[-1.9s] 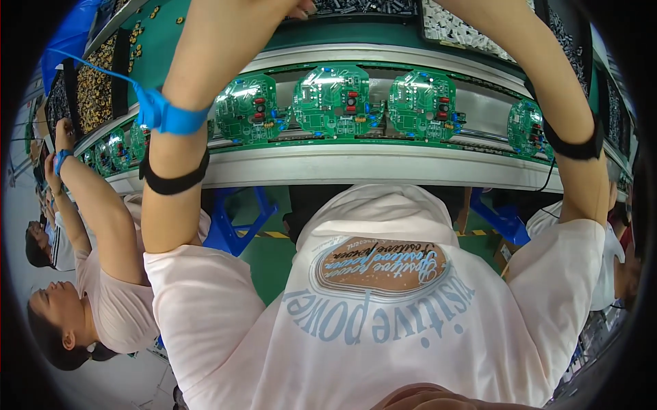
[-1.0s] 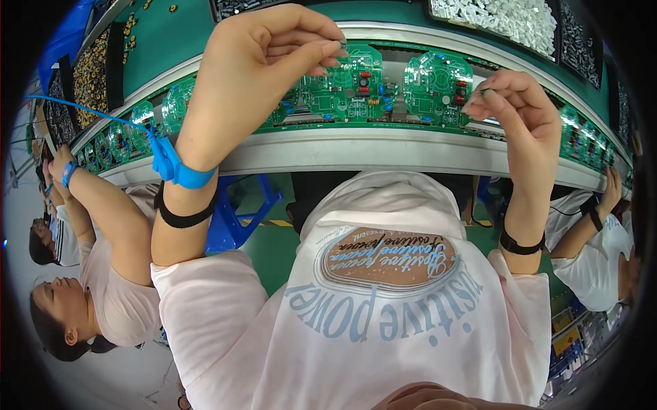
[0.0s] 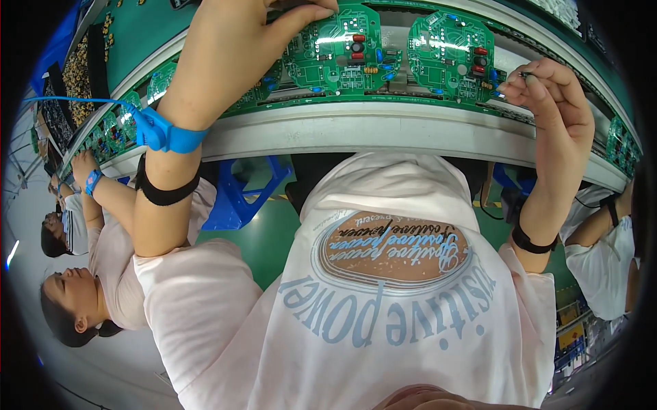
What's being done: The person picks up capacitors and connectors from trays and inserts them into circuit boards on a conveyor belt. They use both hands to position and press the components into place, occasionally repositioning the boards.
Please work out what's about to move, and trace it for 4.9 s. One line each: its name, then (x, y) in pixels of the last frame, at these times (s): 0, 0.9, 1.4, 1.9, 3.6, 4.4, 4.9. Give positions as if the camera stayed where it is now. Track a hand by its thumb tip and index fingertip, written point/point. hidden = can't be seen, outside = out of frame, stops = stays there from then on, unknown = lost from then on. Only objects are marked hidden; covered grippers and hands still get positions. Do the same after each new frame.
small black capacitor: (526, 76) (508, 78) (465, 91) (420, 71) hidden hidden hidden
left hand: (315, 15)/(321, 4) outside unknown
right hand: (535, 85)/(526, 60) (519, 92)/(515, 72) (484, 97)/(479, 84) (438, 86)/(433, 74) (544, 93)/(536, 76) (501, 68)/(501, 50) (497, 65)/(500, 49)

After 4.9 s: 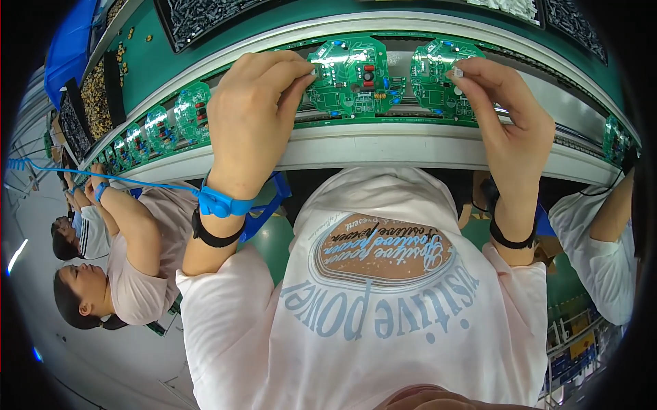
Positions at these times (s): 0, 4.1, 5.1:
white plastic connector: (458, 73) (437, 65) (437, 65)
left hand: (305, 77)/(305, 67) (379, 60)/(389, 51) (356, 60)/(375, 52)
right hand: (461, 81)/(461, 65) (581, 83)/(570, 65) (538, 77)/(528, 61)

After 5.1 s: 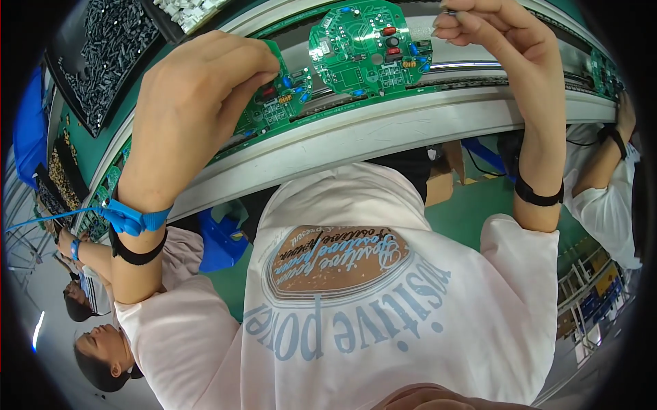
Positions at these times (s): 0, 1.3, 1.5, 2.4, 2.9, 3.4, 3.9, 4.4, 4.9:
small black capacitor: (450, 13) (409, 34) (410, 33) (412, 38) hidden hidden hidden hidden hidden
left hand: (248, 75)/(261, 61) (254, 81)/(272, 60) (246, 72)/(267, 51) (104, 49)/(103, 28) (94, 52)/(78, 41) (124, 6)/(122, 3) (165, 93)/(164, 87) (221, 97)/(222, 92) (193, 88)/(199, 70)
right hand: (463, 16)/(445, 2) (423, 35)/(415, 21) (427, 40)/(418, 26) (419, 45)/(419, 31) (523, 50)/(521, 36) outside outside outside (379, 24)/(346, 15)

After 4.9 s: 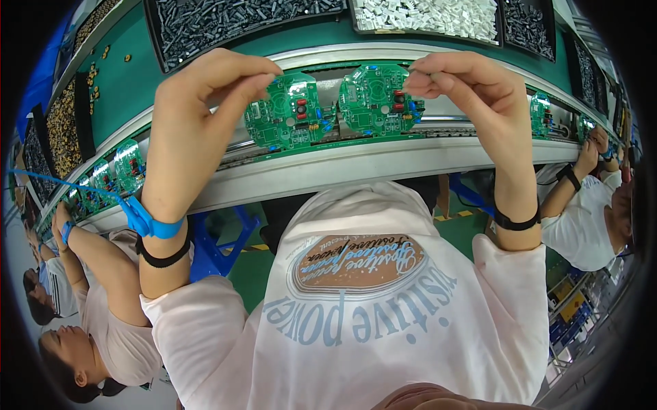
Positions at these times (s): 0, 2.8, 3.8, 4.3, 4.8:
small black capacitor: (278, 76) (279, 89) hidden hidden hidden
small black capacitor: hidden hidden (438, 88) (434, 103) (394, 119)
left hand: (260, 84)/(269, 70) (267, 92)/(270, 84) (218, 9)/outside outside outside

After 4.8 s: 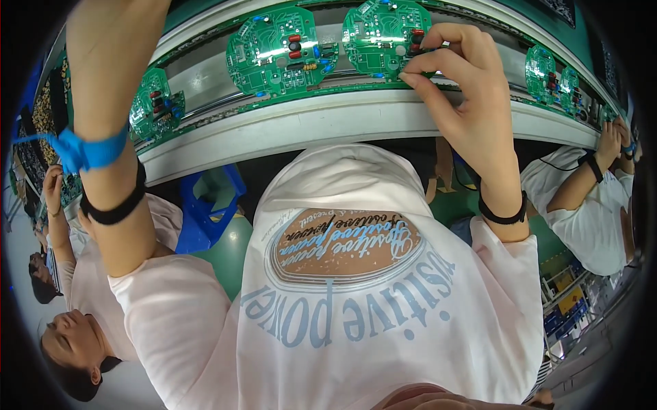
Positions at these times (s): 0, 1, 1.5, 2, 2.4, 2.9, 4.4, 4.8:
small black capacitor: hidden (279, 76) (293, 98) (292, 96) hidden hidden hidden hidden
white plastic connector: hidden hidden hidden hidden (501, 29) (470, 47) hidden (391, 39)
left hand: outside (260, 81)/(271, 59) (279, 102)/(283, 93) (278, 104)/(282, 93) (287, 104)/(293, 92) outside (250, 55)/(263, 35) (253, 60)/(253, 45)

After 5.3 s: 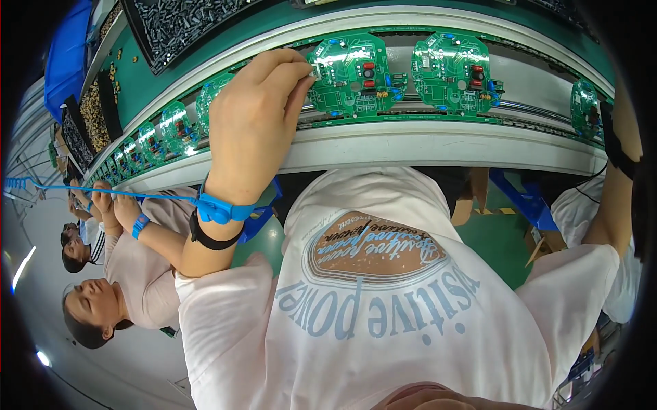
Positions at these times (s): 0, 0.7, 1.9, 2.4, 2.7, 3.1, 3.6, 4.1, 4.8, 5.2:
small black capacitor: hidden hidden (573, 33) (503, 61) (494, 63) (497, 66) (509, 70) (500, 65) hidden hidden
small black capacitor: hidden hidden hidden hidden (375, 18) (390, 26) (408, 37) (390, 34) (413, 54) (415, 54)
left hand: (306, 80)/(306, 70) (312, 60)/(313, 39) unknown

